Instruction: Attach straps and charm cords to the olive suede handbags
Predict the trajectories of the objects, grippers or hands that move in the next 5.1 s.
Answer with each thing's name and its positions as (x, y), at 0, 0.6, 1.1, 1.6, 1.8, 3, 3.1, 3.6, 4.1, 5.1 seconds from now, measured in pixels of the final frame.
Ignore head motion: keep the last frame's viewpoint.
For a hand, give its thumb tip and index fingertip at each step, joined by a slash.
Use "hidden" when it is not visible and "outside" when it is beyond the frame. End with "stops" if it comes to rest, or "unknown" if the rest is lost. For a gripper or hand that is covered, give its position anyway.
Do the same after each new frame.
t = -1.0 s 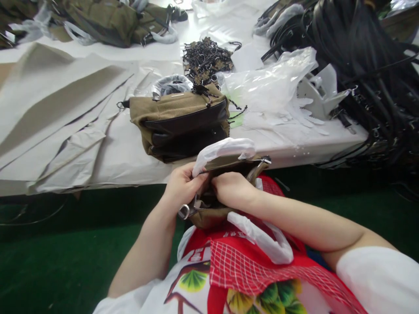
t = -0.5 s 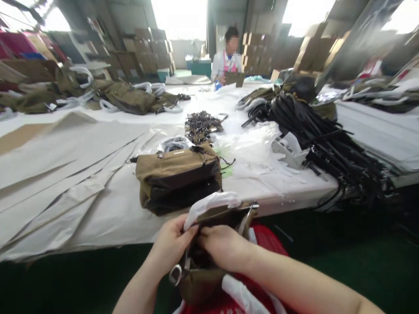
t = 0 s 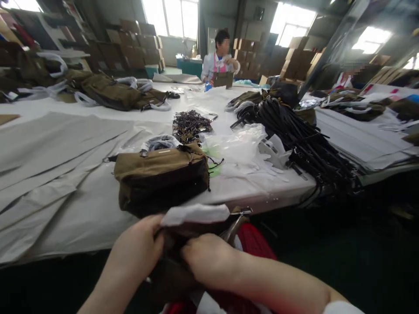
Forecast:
olive suede handbag with white-wrapped handles: (190, 262) (187, 252) (194, 250) (192, 247) (193, 247) (197, 249) (201, 248) (205, 259) (209, 262) (216, 263)
left hand: (164, 231)/(172, 226) (167, 232)/(183, 229) (170, 239)/(186, 237) (169, 239)/(186, 236) (169, 239)/(185, 236) (180, 235)/(196, 227) (183, 236)/(198, 230) (187, 235)/(200, 235) (192, 248)/(207, 233) (204, 253)/(208, 250)
right hand: (189, 262)/(189, 266) (187, 252)/(183, 249) (216, 175)/(215, 173) (214, 173)/(216, 173) (218, 173)/(218, 175) (198, 238)/(196, 241) (207, 239)/(205, 239) unknown

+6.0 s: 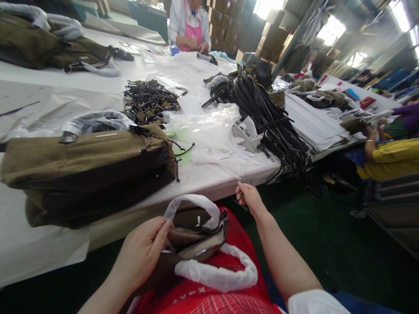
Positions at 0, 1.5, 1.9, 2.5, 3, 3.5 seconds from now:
olive suede handbag with white-wrapped handles: (190, 240) (178, 260) (172, 267) (173, 259) (170, 262) (173, 256)
left hand: (172, 224)/(168, 238) (175, 253)/(182, 261) (176, 247)/(182, 256) (162, 232)/(170, 243) (164, 232)/(173, 245) (155, 247)/(158, 249)
right hand: (238, 183)/(238, 192) (206, 206)/(216, 230) (188, 246)/(165, 243) (187, 243)/(184, 251) (178, 248)/(180, 258) (169, 248)/(173, 256)

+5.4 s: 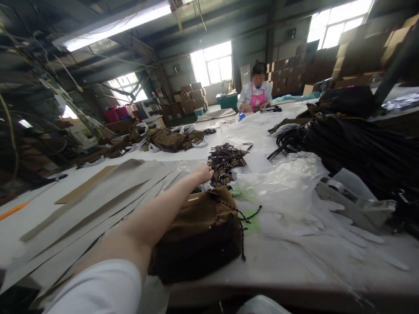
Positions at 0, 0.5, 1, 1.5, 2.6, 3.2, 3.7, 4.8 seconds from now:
coiled black strap: hidden (201, 166) (151, 267) (257, 309) outside stops
left hand: (216, 173)/(213, 172) (206, 163)/(203, 163) (178, 253)/(186, 235) (266, 296)/(269, 283) (220, 289)/(220, 284) (226, 305)/(232, 302) outside outside

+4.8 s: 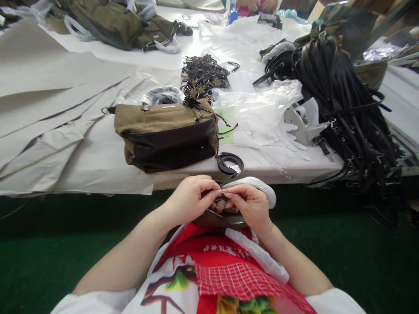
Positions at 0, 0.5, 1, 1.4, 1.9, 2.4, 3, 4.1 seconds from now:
olive suede handbag with white-wrapped handles: (221, 214) (223, 216) (220, 208) (221, 202) (208, 203) (203, 204) (203, 193) hidden
coiled black strap: (230, 164) (230, 164) (229, 165) (240, 154) (211, 199) (206, 212) hidden hidden
left hand: (220, 192)/(221, 200) (221, 192)/(222, 201) (219, 235)/(231, 222) (212, 226)/(211, 215) (196, 215)/(196, 221) (198, 215)/(190, 220) (190, 181)/(187, 185) unknown
right hand: (226, 194)/(225, 193) (223, 196)/(223, 197) (242, 171)/(232, 166) (234, 162)/(239, 160) (223, 204)/(220, 202) (215, 212)/(216, 207) (251, 176)/(247, 173) (185, 88)/(188, 89)

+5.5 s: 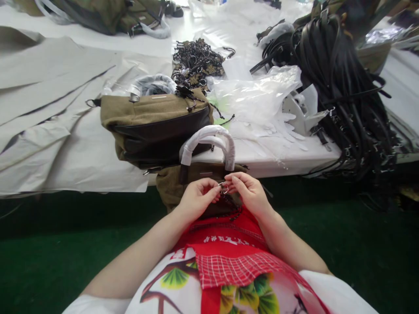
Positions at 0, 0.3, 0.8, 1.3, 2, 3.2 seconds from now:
olive suede handbag with white-wrapped handles: (196, 185) (196, 185) (196, 185) (196, 185) (204, 191) (177, 247)
braided charm cord with metal ring: (226, 196) (222, 194) (222, 197) (231, 212) (235, 192) hidden
left hand: (223, 188)/(220, 193) (219, 185)/(216, 189) (219, 193)/(218, 197) (225, 191)/(222, 197) (240, 159)/(234, 161) unknown
right hand: (230, 180)/(225, 180) (233, 182)/(229, 183) (225, 194)/(224, 196) (228, 193)/(227, 198) (231, 176)/(231, 181) (224, 184)/(224, 169)

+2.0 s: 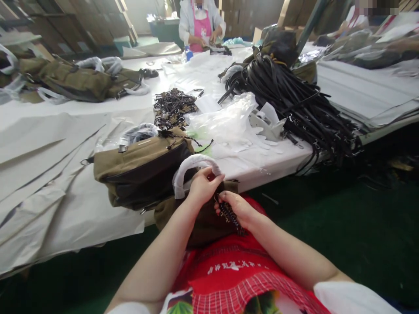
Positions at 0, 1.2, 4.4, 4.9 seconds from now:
olive suede handbag with white-wrapped handles: (196, 216) (153, 264) hidden hidden
braided charm cord with metal ring: (227, 209) (103, 286) hidden hidden
left hand: (223, 177)/(220, 180) (53, 230)/(62, 248) (101, 203)/(116, 202) (112, 202)/(114, 197)
right hand: (219, 195)/(221, 200) (196, 205)/(196, 193) (163, 185)/(159, 183) (171, 195)/(161, 189)

